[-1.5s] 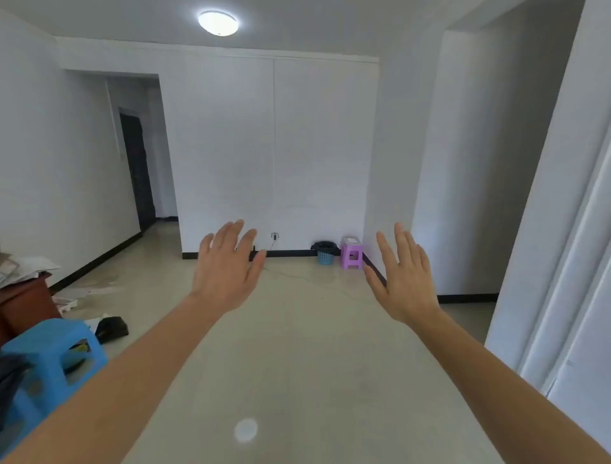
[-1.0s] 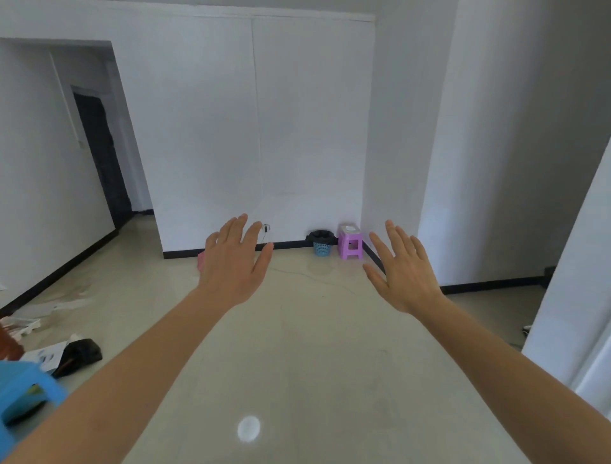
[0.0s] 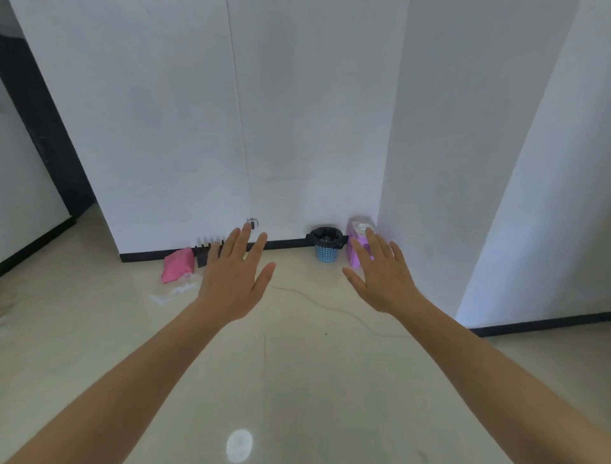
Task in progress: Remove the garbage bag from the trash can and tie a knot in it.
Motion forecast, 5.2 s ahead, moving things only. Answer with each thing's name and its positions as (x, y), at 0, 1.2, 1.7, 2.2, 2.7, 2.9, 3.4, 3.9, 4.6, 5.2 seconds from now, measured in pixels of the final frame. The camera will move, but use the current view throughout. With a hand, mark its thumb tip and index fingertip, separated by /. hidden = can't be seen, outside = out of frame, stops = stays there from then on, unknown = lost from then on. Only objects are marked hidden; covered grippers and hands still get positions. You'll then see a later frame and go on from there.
black garbage bag: (327, 237) (327, 237) (327, 237) (327, 237) (327, 237) (327, 237) (326, 237) (327, 235) (330, 229) (329, 224)
left hand: (271, 264)/(261, 241) (311, 168)/(307, 163) (321, 169)/(317, 168) (322, 188)/(321, 192) (315, 219)/(312, 224) (312, 223)/(310, 228) (315, 229)/(311, 238) (313, 232)/(314, 235) (328, 215)/(328, 212) (318, 210)/(315, 209)
right hand: (346, 265)/(356, 236) (344, 177)/(348, 171) (351, 177)/(355, 175) (348, 194)/(351, 197) (341, 225)/(345, 229) (339, 229)/(344, 233) (338, 232)/(338, 240) (337, 233)/(340, 235) (341, 225)/(344, 229) (340, 210)/(346, 207)

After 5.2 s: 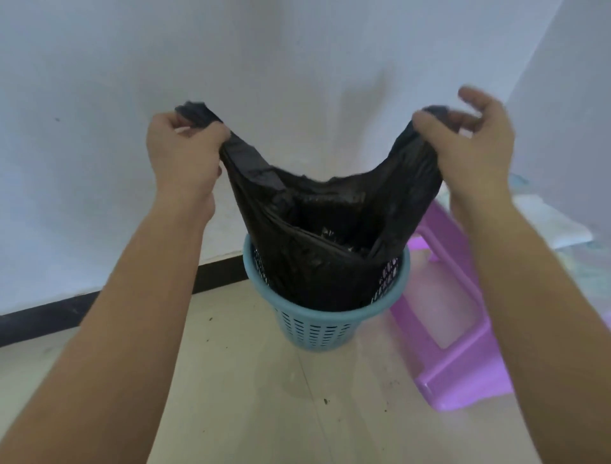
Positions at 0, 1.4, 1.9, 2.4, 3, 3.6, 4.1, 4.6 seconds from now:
black garbage bag: (323, 234) (326, 253) (322, 264) (320, 268) (323, 260) (324, 276) (323, 281) (318, 282)
left hand: (226, 128)/(200, 120) (296, 196)/(283, 190) (269, 159)/(269, 196) (306, 197)/(295, 215) (278, 208)/(284, 216) (268, 206)/(295, 218) (304, 248)/(297, 243) (277, 214)/(285, 228)
right hand: (416, 115)/(454, 94) (367, 204)/(376, 204) (363, 219)/(360, 211) (324, 233)/(331, 220) (390, 210)/(371, 217) (346, 226)/(362, 253) (334, 231)/(337, 227) (320, 257)/(320, 261)

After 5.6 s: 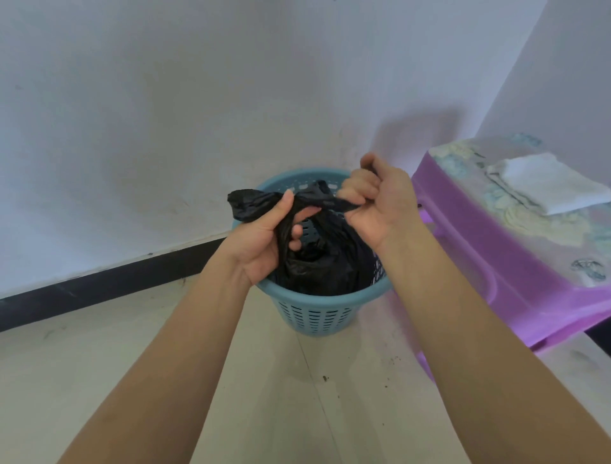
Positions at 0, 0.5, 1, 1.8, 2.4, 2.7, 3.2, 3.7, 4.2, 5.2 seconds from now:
black garbage bag: (322, 254) (310, 249) (317, 255) (315, 252) (317, 250) (318, 252) (315, 250) (316, 253) (315, 253) (325, 245)
left hand: (296, 194)/(313, 199) (274, 197)/(270, 187) (289, 214)/(294, 208) (263, 207)/(265, 207) (262, 186)/(268, 199) (222, 210)/(215, 213) (210, 164)/(251, 186) (295, 202)/(287, 197) (282, 205)/(283, 204) (264, 183)/(275, 203)
right hand: (363, 160)/(366, 162) (324, 209)/(326, 182) (334, 209)/(344, 220) (314, 219)/(321, 199) (367, 150)/(349, 157) (405, 187)/(408, 190) (343, 168)/(353, 141) (338, 213)/(361, 194) (328, 216)/(337, 201) (344, 208)/(344, 219)

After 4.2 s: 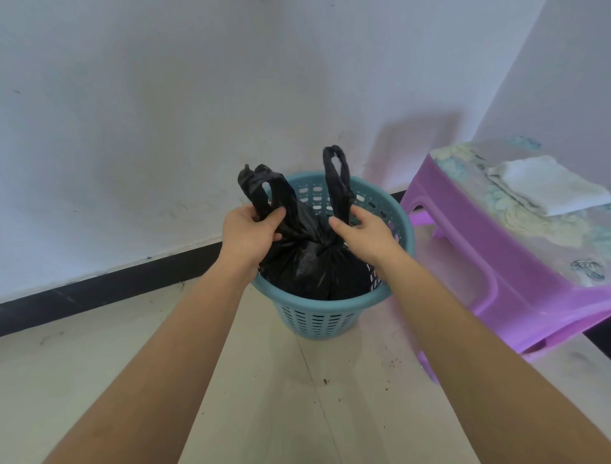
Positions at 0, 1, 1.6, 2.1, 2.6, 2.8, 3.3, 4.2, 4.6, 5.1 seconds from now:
black garbage bag: (315, 256) (325, 248) (313, 251) (317, 254) (315, 259) (313, 263) (316, 262) (327, 262) (322, 258) (318, 257)
left hand: (282, 208)/(283, 208) (264, 187)/(275, 207) (292, 166)/(305, 165) (288, 201)/(295, 195) (297, 225)/(311, 213) (311, 235)/(320, 214) (307, 219)/(320, 224) (278, 199)/(285, 215) (306, 227)/(270, 220) (302, 228)/(271, 221)
right hand: (327, 219)/(336, 204) (343, 211)/(343, 222) (322, 196)/(316, 207) (331, 195)/(331, 194) (313, 220)/(307, 218) (312, 233)/(303, 232) (367, 165)/(344, 178) (375, 156)/(383, 184) (341, 197)/(370, 202) (317, 227)/(307, 218)

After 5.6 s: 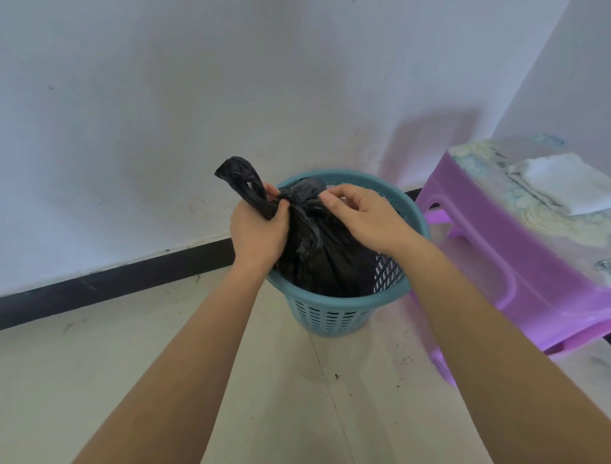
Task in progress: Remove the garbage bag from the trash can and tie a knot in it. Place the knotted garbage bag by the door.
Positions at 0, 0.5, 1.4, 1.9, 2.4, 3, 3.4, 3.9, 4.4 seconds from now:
black garbage bag: (325, 244) (325, 237) (334, 251) (339, 247) (339, 232) (331, 4) hidden hidden hidden
left hand: (281, 201)/(282, 198) (301, 203)/(303, 197) (302, 204)/(323, 210) (289, 204)/(276, 196) (315, 229)/(308, 218) (270, 24)/(272, 4) unknown
right hand: (321, 198)/(318, 201) (316, 220)/(321, 210) (326, 216)/(328, 224) (376, 210)/(380, 211) (367, 201)/(372, 200) outside unknown

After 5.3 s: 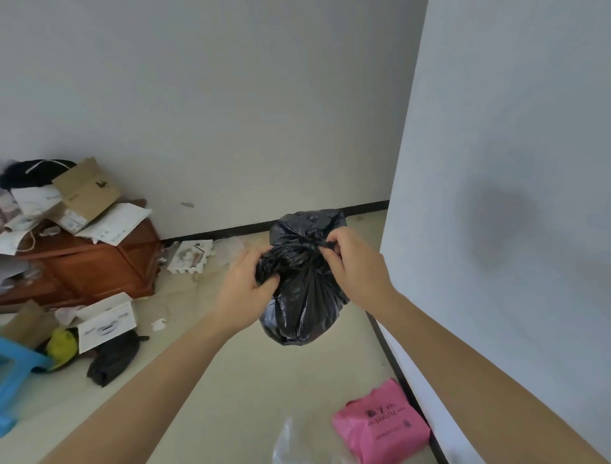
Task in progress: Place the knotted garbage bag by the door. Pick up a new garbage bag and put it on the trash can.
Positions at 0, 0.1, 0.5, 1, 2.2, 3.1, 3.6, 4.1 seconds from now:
black garbage bag: (301, 279) (297, 252) (305, 168) (346, 138) (422, 134) (412, 188) (413, 178) (413, 178)
left hand: (276, 274)/(280, 253) (274, 249)/(275, 229) (293, 165)/(296, 164) (331, 134)/(334, 138) (409, 128)/(410, 128) (405, 179)/(404, 178) (407, 162)/(403, 161) (376, 107)/(370, 104)
right hand: (321, 245)/(327, 245) (312, 224)/(317, 225) (316, 154)/(321, 155) (353, 126)/(356, 127) (427, 134)/(429, 135) (420, 190)/(419, 192) (422, 167)/(425, 166) (390, 111)/(391, 109)

